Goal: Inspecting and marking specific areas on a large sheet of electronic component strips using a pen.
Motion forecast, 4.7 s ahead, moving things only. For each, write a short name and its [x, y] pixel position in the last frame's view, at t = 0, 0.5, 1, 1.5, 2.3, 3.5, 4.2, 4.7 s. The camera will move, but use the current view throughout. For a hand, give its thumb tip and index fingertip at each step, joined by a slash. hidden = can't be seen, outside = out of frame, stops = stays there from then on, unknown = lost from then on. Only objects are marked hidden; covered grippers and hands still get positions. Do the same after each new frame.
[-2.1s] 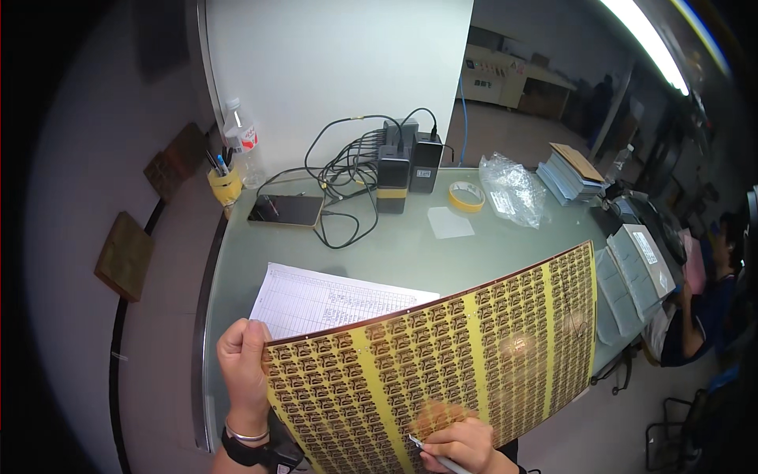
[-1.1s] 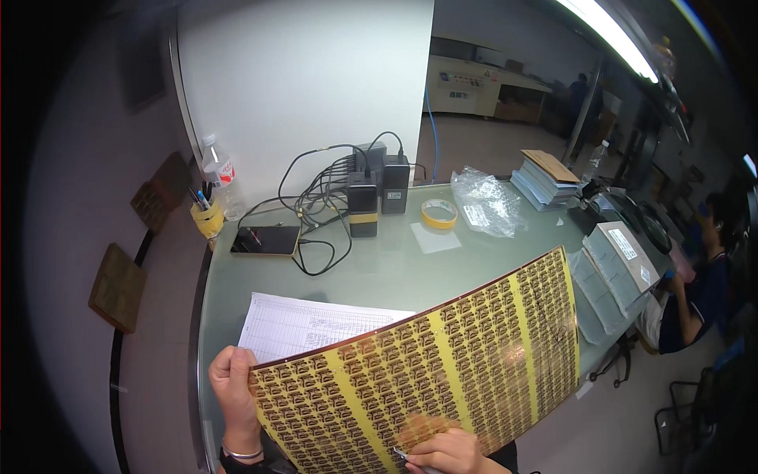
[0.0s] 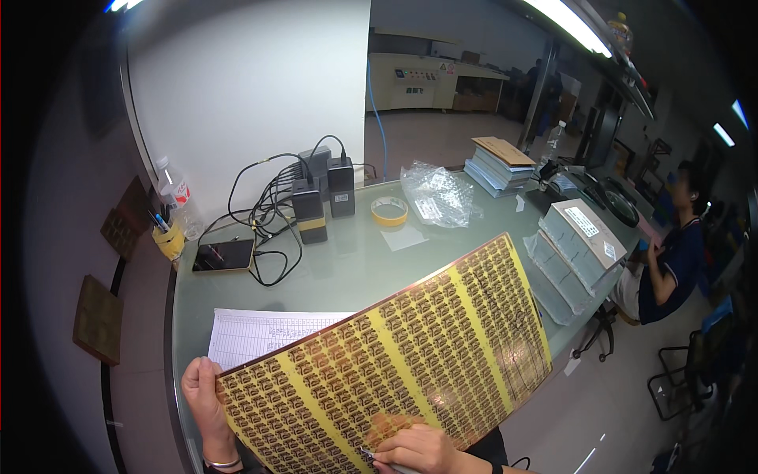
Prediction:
yellow and copper circuit panel with pen marks: [397, 373] [393, 371] [394, 372] [392, 372] [409, 381] [395, 385] [391, 388] [396, 375]
white pen-like tool: [397, 467] [414, 473] outside outside [425, 464] [564, 384] [559, 392] [575, 382]
left hand: [202, 356]/[211, 385] [204, 352]/[218, 378] [207, 350]/[217, 375] [205, 350]/[216, 376] [222, 358]/[246, 350] [234, 356]/[243, 335] [231, 358]/[238, 334] [208, 362]/[214, 332]
right hand: [379, 456]/[384, 459] [377, 455]/[386, 455] [377, 453]/[387, 453] [373, 454]/[383, 455] [383, 441]/[388, 439] [562, 347]/[559, 339] [561, 358]/[556, 352] [559, 351]/[548, 346]

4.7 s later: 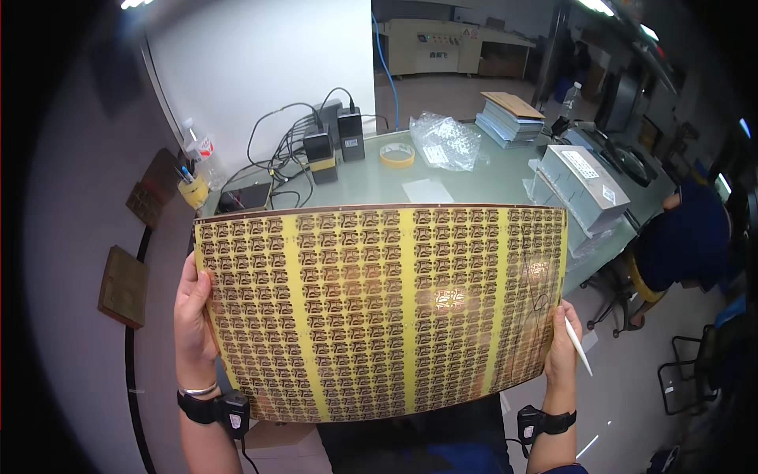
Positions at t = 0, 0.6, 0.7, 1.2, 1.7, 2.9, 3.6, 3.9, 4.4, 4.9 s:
yellow and copper circuit panel with pen marks: [388, 312] [398, 332] [397, 308] [407, 321] [398, 320] [392, 279] [384, 290] stops
white pen-like tool: [577, 345] hidden hidden hidden [600, 362] [570, 322] [573, 330] [566, 339] [559, 347] [556, 349]
left hand: [203, 268]/[214, 245] [149, 394]/[129, 372] [145, 398]/[128, 357] [212, 394]/[198, 363] [210, 398]/[193, 376] [201, 434]/[204, 429] [260, 447]/[243, 429] [262, 451]/[245, 433] [258, 456]/[249, 437] [254, 452]/[243, 434]
right hand: [560, 306]/[551, 300] [620, 323]/[621, 296] [622, 304]/[618, 276] [583, 302]/[586, 292] [593, 310]/[584, 297] [540, 287]/[520, 278] [563, 294]/[557, 279] [556, 297]/[550, 281] [546, 303]/[541, 284] [542, 304]/[535, 285]

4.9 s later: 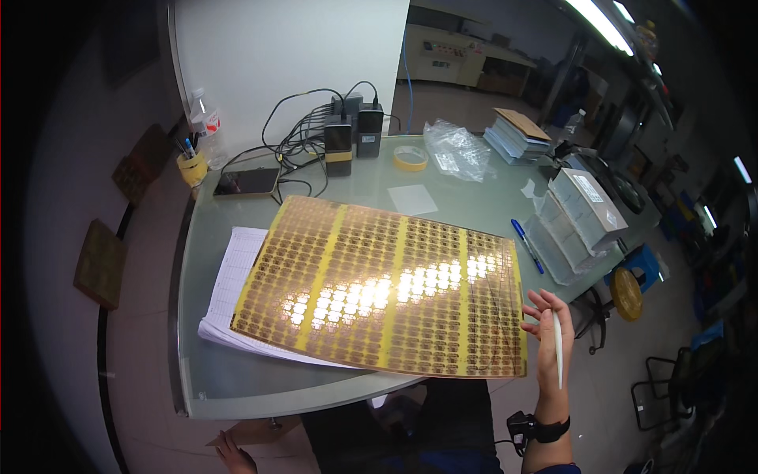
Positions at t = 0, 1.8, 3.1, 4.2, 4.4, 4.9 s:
yellow and copper circuit panel: hidden hidden hidden outside outside [57, 339]
white pen-like tool: [559, 348] [543, 345] [546, 351] [525, 348] [516, 348] [505, 360]
left hand: [239, 451]/[227, 432] [218, 454]/[217, 453] [232, 468]/[232, 468] outside unknown
right hand: [550, 309]/[542, 292] [532, 306]/[525, 290] [534, 310]/[527, 295] [506, 306]/[495, 287] [496, 305]/[484, 286] [483, 326]/[471, 308]

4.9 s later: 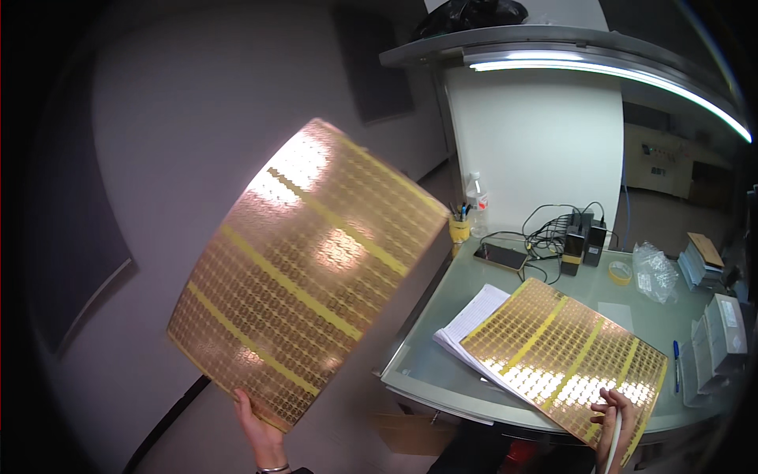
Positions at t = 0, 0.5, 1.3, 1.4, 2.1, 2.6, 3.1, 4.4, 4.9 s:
yellow and copper circuit panel: [302, 273] [558, 352] [560, 373] [563, 372] [568, 375] [567, 374] [565, 374] [526, 362] [536, 362]
white pen-like tool: [614, 441] [661, 466] [668, 467] [670, 466] [665, 471] [663, 470] [662, 470] [642, 468] [643, 473]
left hand: [237, 390]/[244, 376] [412, 368]/[431, 364] [441, 377]/[456, 368] [441, 377]/[456, 369] [438, 385]/[449, 385] [433, 386]/[445, 384] [432, 387]/[442, 384] [389, 349]/[398, 356] [395, 348]/[396, 357]
right hand: [613, 405]/[612, 392] [675, 422]/[667, 411] [675, 427]/[672, 422] [676, 428]/[674, 422] [676, 428]/[671, 422] [674, 429]/[669, 420] [673, 428]/[668, 420] [632, 440]/[625, 445] [635, 441]/[620, 451]

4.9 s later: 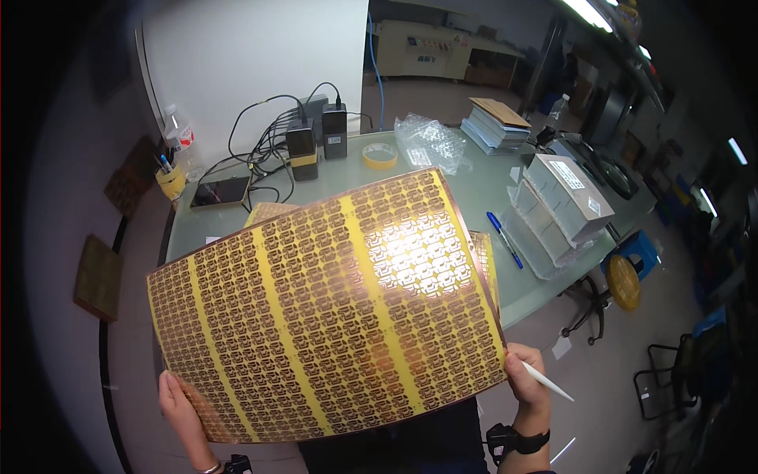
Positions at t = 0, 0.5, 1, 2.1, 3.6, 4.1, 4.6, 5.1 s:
yellow and copper circuit panel: [310, 314] [313, 317] [308, 323] [307, 329] [304, 327] [305, 330] [315, 343] [319, 357]
white pen-like tool: [546, 380] [544, 380] [544, 382] [541, 383] [540, 386] [537, 386] [536, 386] [532, 391]
left hand: [168, 373]/[179, 378] [167, 373]/[177, 377] [168, 376]/[180, 387] [170, 382]/[177, 382] [167, 386]/[175, 383] stops
right hand: [509, 354]/[494, 363] [506, 352]/[497, 368] [505, 361]/[496, 373] [502, 365]/[494, 374] [498, 369]/[493, 379] [494, 370]/[486, 374] [493, 371]/[483, 373] [494, 365]/[481, 368]

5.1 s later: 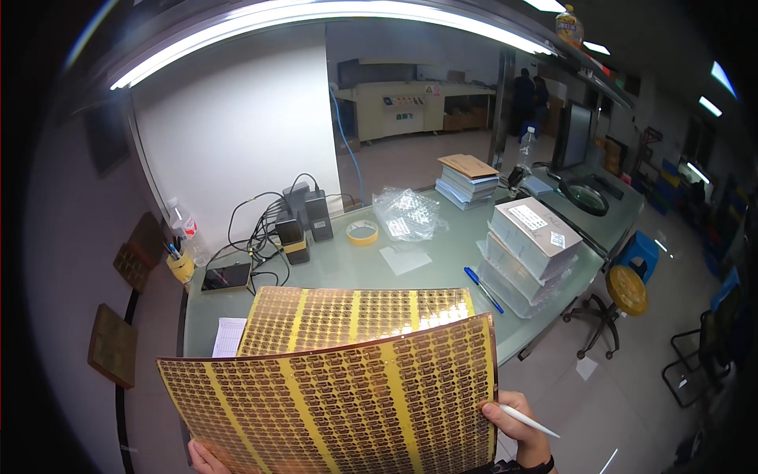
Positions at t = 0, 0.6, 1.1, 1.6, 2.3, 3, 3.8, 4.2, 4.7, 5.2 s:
yellow and copper circuit panel: [329, 411] [338, 408] [338, 407] [341, 408] [329, 424] [328, 435] [343, 407] stops
white pen-like tool: [528, 422] [529, 428] [529, 431] [528, 432] [507, 439] [473, 441] [450, 395] [438, 392] [430, 393] [427, 392]
right hand: [487, 405]/[477, 408] [484, 411]/[477, 411] [483, 414]/[476, 414] [482, 416]/[475, 415] [462, 422]/[452, 425] [458, 413]/[458, 395] [427, 381]/[426, 371] [421, 381]/[421, 363] [414, 383]/[415, 369] [413, 382]/[414, 370]

